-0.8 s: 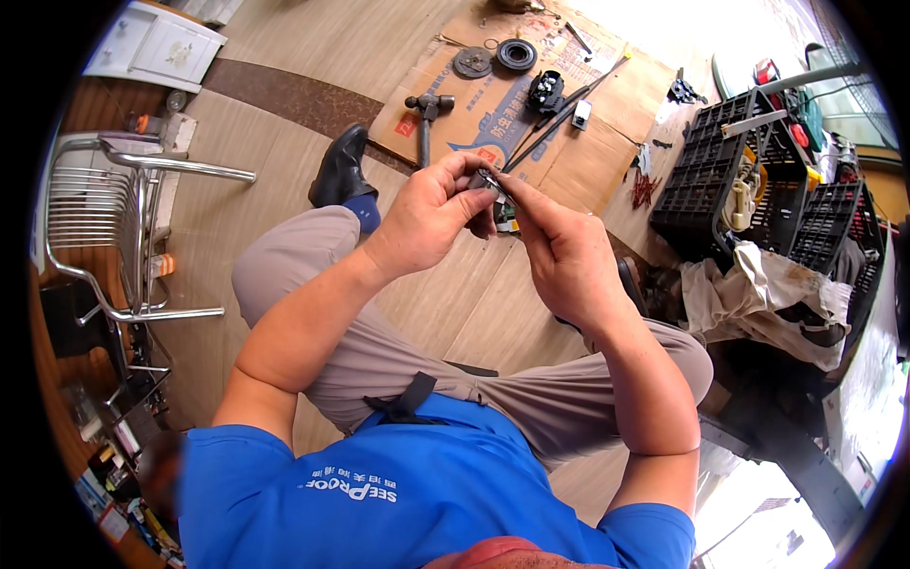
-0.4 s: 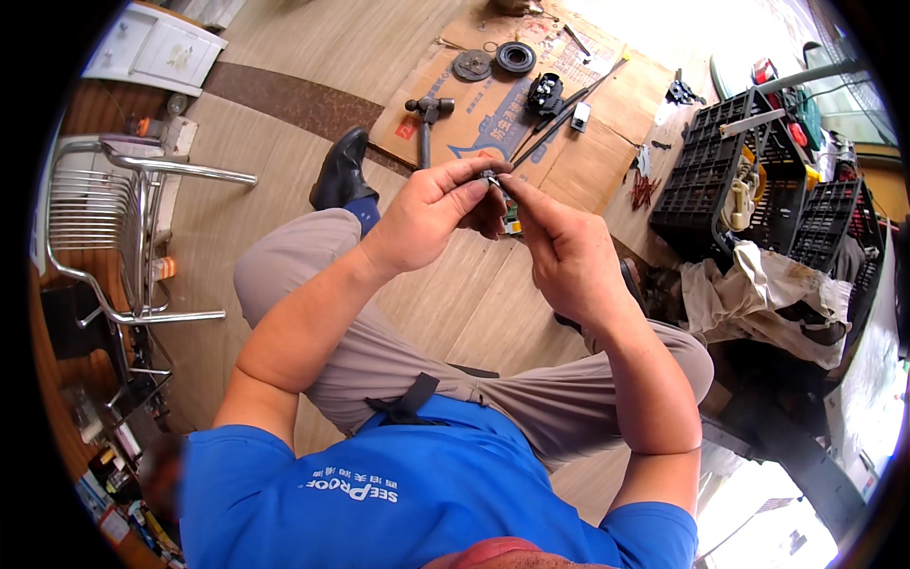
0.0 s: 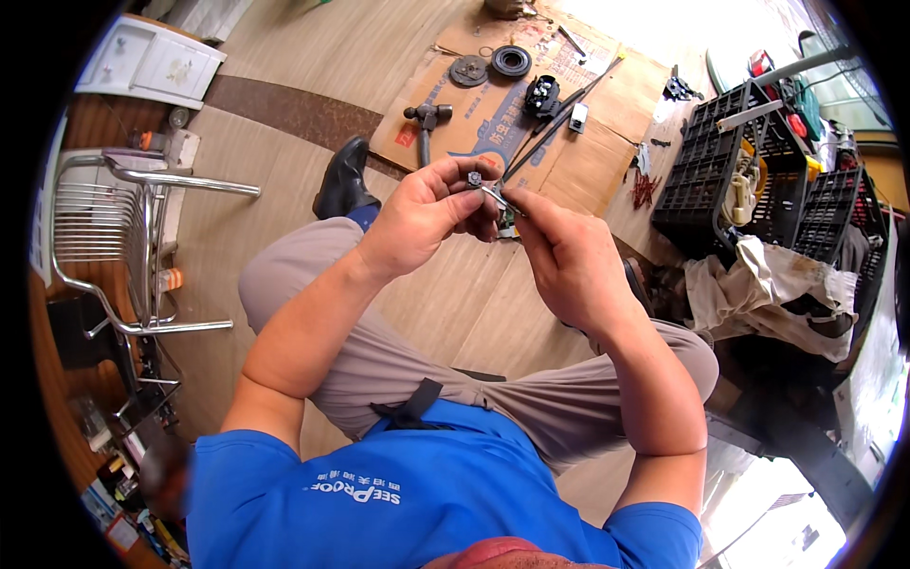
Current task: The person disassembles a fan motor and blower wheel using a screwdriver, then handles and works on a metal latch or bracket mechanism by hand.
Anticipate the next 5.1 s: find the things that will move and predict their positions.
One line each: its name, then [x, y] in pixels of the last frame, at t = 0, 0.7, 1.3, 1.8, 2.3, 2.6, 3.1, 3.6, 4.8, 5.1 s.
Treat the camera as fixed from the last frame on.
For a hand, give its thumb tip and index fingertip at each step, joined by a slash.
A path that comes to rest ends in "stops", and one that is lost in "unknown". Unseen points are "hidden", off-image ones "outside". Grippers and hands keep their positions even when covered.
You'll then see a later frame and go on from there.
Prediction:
small dark metal cylindrical part: [473, 179] [478, 187] [471, 191] [480, 193] [475, 192] [473, 194] [475, 196] [481, 208] [482, 204] [480, 194]
small silver pliers: [499, 199] [502, 207] [497, 209] [498, 209] [498, 213] [496, 214] [495, 214] [497, 226] [496, 215] [494, 203]
left hand: [477, 191]/[494, 173] [484, 202]/[504, 194] [484, 212]/[500, 182] [490, 212]/[504, 194] [490, 214]/[490, 207] [489, 213]/[481, 212] [494, 214]/[483, 211] [496, 222]/[480, 209] [497, 218]/[481, 210] [502, 209]/[488, 203]
right hand: [524, 225]/[511, 200] [524, 230]/[512, 214] [522, 235]/[507, 209] [525, 233]/[508, 205] [524, 238]/[507, 211] [522, 240]/[505, 215] [522, 242]/[504, 209] [525, 243]/[504, 221] [515, 254]/[502, 213] [510, 238]/[501, 204]

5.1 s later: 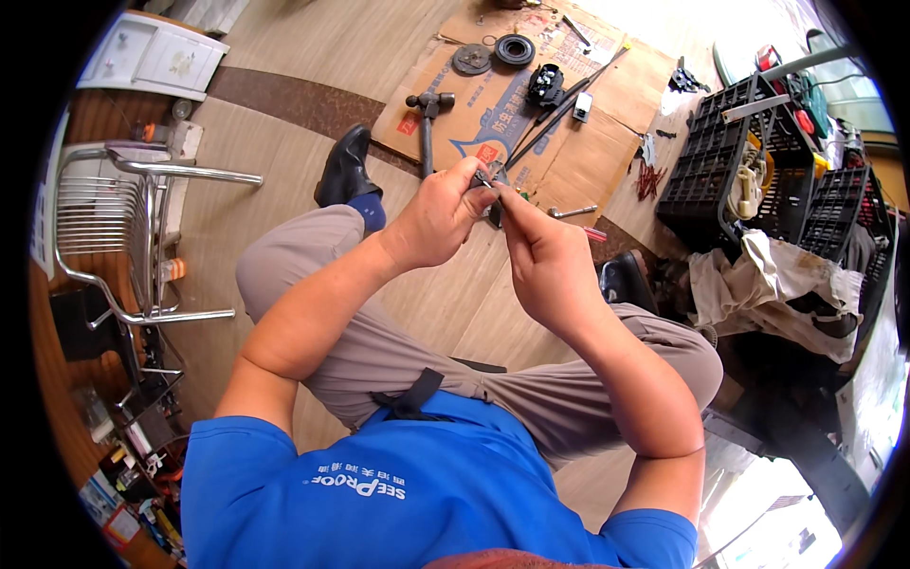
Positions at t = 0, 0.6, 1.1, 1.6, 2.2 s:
small silver pliers: [492, 188] [514, 189] [520, 180] [510, 188] [518, 185]
left hand: [499, 193]/[487, 189] [490, 182]/[507, 183] [453, 147]/[505, 185] [465, 160]/[502, 197] [481, 170]/[504, 156]
right hand: [508, 224]/[499, 189] [530, 213]/[514, 181] [538, 208]/[534, 188] [534, 219]/[522, 190] [537, 216]/[532, 196]

